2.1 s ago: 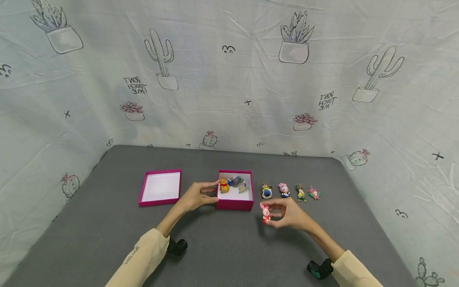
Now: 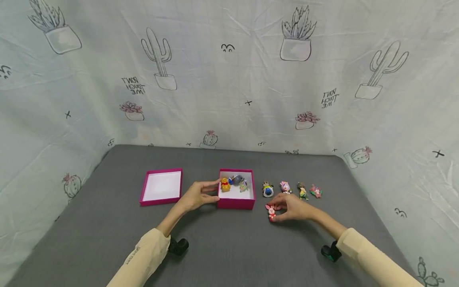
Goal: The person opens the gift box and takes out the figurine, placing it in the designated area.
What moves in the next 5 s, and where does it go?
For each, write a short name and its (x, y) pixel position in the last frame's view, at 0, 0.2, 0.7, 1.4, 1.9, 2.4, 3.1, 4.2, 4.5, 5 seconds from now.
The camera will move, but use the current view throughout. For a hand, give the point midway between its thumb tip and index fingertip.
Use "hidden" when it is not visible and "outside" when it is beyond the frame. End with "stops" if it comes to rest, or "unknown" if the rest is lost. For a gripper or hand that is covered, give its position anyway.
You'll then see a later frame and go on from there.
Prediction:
right hand: (268, 214) (269, 214) (269, 213) (272, 190) (249, 178) (234, 177) (227, 175) (224, 189) stops

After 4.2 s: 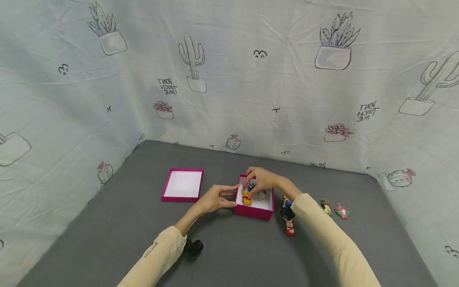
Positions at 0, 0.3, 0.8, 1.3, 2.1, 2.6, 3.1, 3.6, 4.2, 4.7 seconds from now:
yellow Winnie the Pooh figurine: (246, 198) (246, 198) (246, 198) (248, 197) (247, 195) (246, 197) (246, 197) (245, 195) (248, 201) (250, 208)
right hand: (244, 194) (245, 196) (245, 194) (245, 199) (243, 202) (244, 202) (244, 200) (245, 197) (249, 199) (251, 207)

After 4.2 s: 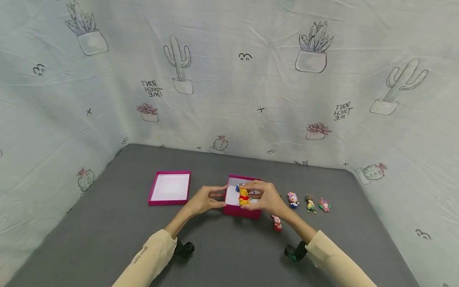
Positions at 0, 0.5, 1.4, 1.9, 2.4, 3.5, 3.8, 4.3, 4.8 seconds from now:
yellow Winnie the Pooh figurine: (245, 198) (247, 204) (262, 234) (274, 235) (294, 231) (298, 221) stops
right hand: (239, 198) (242, 206) (257, 236) (269, 238) (289, 233) (293, 224) stops

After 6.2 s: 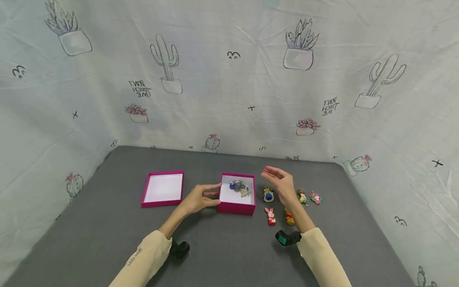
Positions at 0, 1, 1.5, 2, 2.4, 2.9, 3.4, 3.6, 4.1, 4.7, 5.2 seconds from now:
blue and white cat figurine: (237, 186) (237, 186) (237, 186) (237, 186) (235, 185) (234, 186) (236, 200) (235, 200) (234, 196) (235, 195) (236, 187)
right hand: (262, 172) (235, 174) (236, 175) (236, 180) (234, 184) (230, 189) (231, 194) (232, 202) (233, 197) (233, 200) (233, 191)

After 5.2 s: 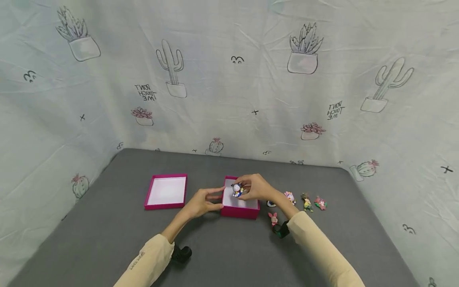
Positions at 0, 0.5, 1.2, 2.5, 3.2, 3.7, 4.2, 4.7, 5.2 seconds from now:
blue and white cat figurine: (237, 190) (240, 186) (251, 190) (284, 233) (310, 230) (320, 221) (316, 220) (315, 219) (311, 219)
right hand: (234, 193) (236, 187) (246, 192) (278, 236) (305, 232) (315, 222) (312, 221) (312, 221) (301, 197)

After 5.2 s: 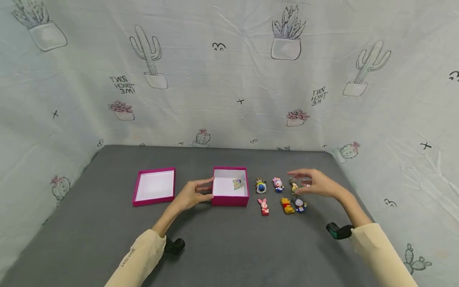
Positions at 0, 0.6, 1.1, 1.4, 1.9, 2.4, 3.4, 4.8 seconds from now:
right hand: (289, 185) (295, 190) (298, 203) (302, 203) (300, 185) (248, 169) (239, 186) (236, 192)

